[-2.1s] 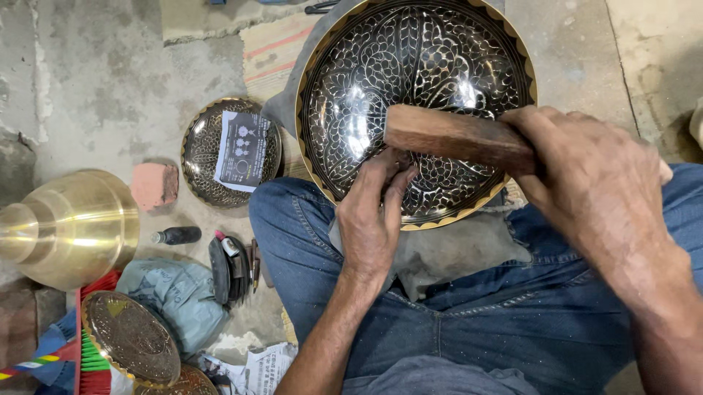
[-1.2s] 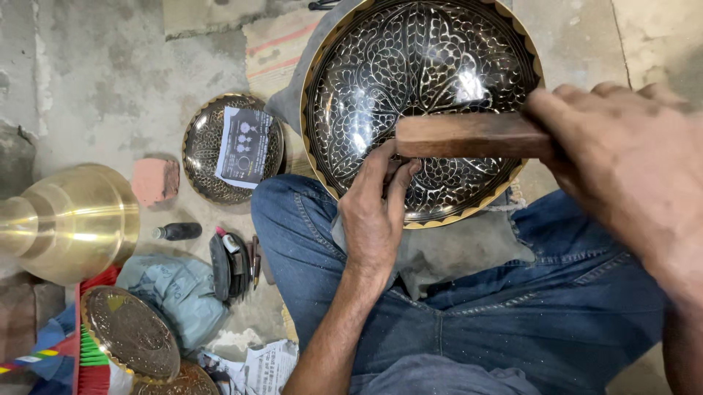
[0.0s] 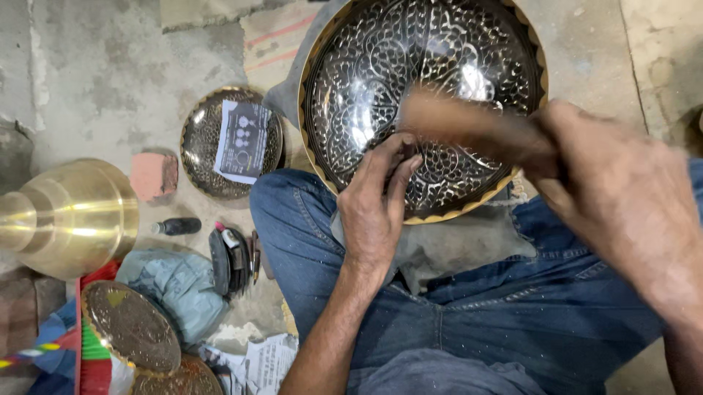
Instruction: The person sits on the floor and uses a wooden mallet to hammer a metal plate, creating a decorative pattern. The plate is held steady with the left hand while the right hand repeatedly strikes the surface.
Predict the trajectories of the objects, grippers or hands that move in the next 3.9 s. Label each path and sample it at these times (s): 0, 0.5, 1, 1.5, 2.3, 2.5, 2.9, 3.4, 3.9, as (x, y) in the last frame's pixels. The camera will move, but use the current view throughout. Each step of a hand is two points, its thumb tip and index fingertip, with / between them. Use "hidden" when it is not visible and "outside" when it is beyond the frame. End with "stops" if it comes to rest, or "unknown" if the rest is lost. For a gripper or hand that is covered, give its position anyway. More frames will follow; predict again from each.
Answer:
wooden mallet stick: (485, 131) (483, 148) (486, 146) (483, 151) (486, 139) (484, 150) (484, 154) (488, 150) (516, 102)
small dark metal punch: (404, 151) (403, 160) (405, 153) (401, 157) (403, 154) (404, 158) (406, 158) (408, 159) (395, 174)
left hand: (414, 163)/(404, 138) (411, 166)/(399, 136) (410, 167)/(399, 140) (412, 166)/(400, 137) (415, 167)/(403, 136) (415, 165)/(403, 137) (415, 169)/(403, 140) (416, 171)/(406, 144) (412, 173)/(400, 153)
right hand: (537, 162)/(551, 139) (539, 172)/(553, 142) (539, 188)/(547, 143) (538, 181)/(549, 152) (540, 170)/(555, 148) (534, 167)/(553, 152) (537, 190)/(553, 158) (533, 179)/(553, 160) (536, 145)/(576, 109)

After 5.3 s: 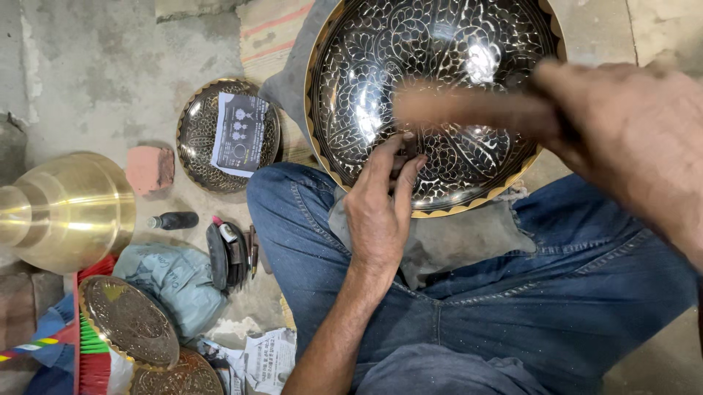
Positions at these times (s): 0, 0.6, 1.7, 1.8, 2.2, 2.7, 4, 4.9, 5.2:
wooden mallet stick: (485, 112) (480, 102) (484, 108) (488, 86) (480, 99) (485, 90) (488, 104) (492, 140) (491, 127)
right hand: (539, 128)/(564, 109) (535, 138)/(549, 100) (537, 142)/(548, 107) (543, 131)/(560, 109) (529, 151)/(542, 114) (535, 143)/(559, 109) (534, 161)/(552, 134) (564, 175)/(574, 155) (546, 165)/(557, 138)

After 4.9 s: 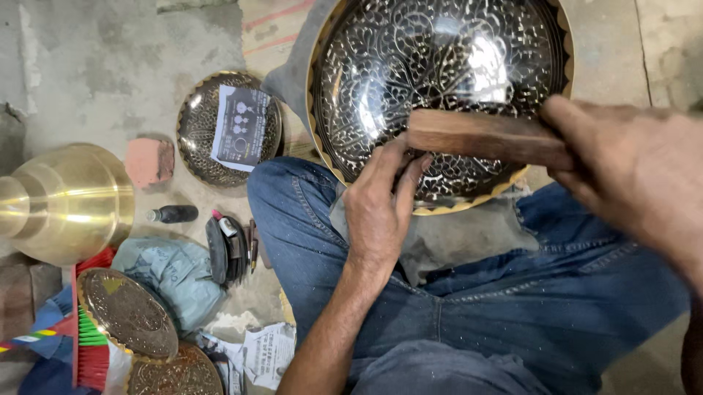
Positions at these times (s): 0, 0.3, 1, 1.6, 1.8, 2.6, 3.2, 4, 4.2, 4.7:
wooden mallet stick: (494, 138) (494, 125) (505, 108) (500, 127) (501, 131) (497, 150) (498, 152) (520, 125) (518, 120) (522, 126)
right hand: (566, 174)/(577, 154) (549, 164)/(561, 137) (543, 167)/(562, 139) (548, 176)/(556, 143) (542, 158)/(548, 135) (559, 191)/(574, 167) (557, 198)/(571, 168) (558, 181)/(573, 157) (546, 179)/(561, 147) (572, 190)/(581, 158)

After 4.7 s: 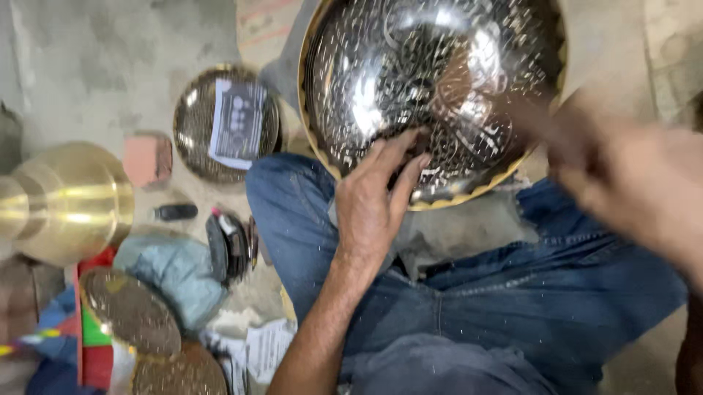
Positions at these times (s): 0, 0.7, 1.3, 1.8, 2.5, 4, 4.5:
wooden mallet stick: (522, 116) (508, 149) (513, 134) (602, 77) (672, 57) (543, 118) (517, 144)
large black engraved brass-rimmed plate: (433, 77) (431, 77) (431, 80) (430, 81) (458, 30) (410, 80) (408, 82)
small dark metal punch: (421, 142) (420, 146) (421, 145) (267, 139) (295, 141) (442, 141) (441, 142)
left hand: (423, 158)/(411, 129) (422, 161)/(412, 132) (425, 161)/(415, 131) (294, 135)/(285, 120) (313, 126)/(311, 124) (448, 163)/(442, 130) (446, 164)/(441, 136)
right hand: (573, 181)/(582, 148) (574, 202)/(569, 163) (565, 185)/(568, 145) (555, 137)/(595, 109) (590, 113)/(623, 91) (535, 171)/(567, 118) (555, 185)/(556, 134)

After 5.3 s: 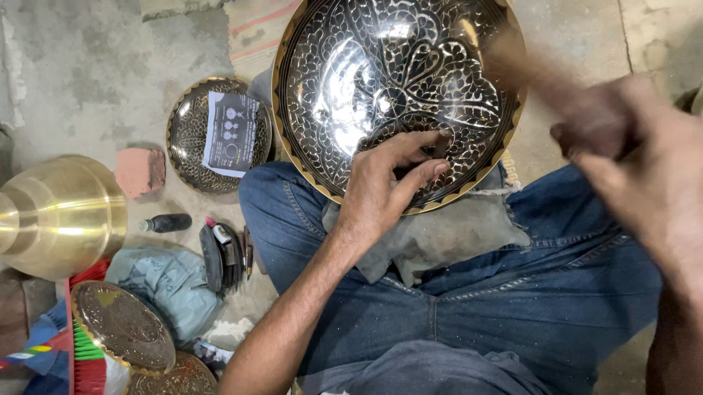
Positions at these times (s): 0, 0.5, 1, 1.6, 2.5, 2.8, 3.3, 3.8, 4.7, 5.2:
wooden mallet stick: (560, 97) (529, 131) (546, 115) (555, 119) (562, 119) (511, 162) (526, 152) (553, 124) (518, 74) (505, 132)
large black engraved brass-rimmed plate: (399, 92) (398, 90) (399, 88) (398, 91) (397, 91) (399, 90) (397, 88) (395, 92) (383, 93) (385, 91)
right hand: (562, 142)/(589, 101) (551, 169)/(561, 133) (547, 172)/(573, 138) (543, 178)/(581, 160) (540, 194)/(574, 167) (539, 201)/(557, 177) (540, 197)/(564, 163) (534, 189)/(572, 168) (502, 129)/(530, 102) (525, 184)/(539, 129)

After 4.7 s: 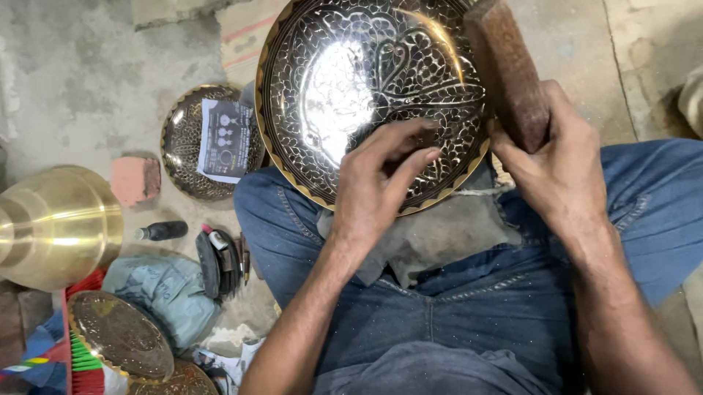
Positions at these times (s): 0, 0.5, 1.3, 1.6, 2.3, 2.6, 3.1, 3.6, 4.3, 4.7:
wooden mallet stick: (509, 75) (497, 131) (514, 126) (540, 99) (548, 98) (503, 144) (513, 139) (545, 108) (557, 114) (513, 141)
small dark metal punch: (423, 139) (432, 139) (432, 141) (434, 141) (435, 143) (433, 148) (438, 144) (440, 145) (442, 147) (423, 140)
right hand: (495, 129)/(521, 102) (519, 183)/(530, 128) (556, 150)/(560, 126) (539, 148)/(570, 121) (537, 158)/(571, 139) (544, 180)/(560, 150) (544, 170)/(556, 155) (528, 169)/(568, 146) (540, 183)/(575, 153) (547, 185)/(562, 154)

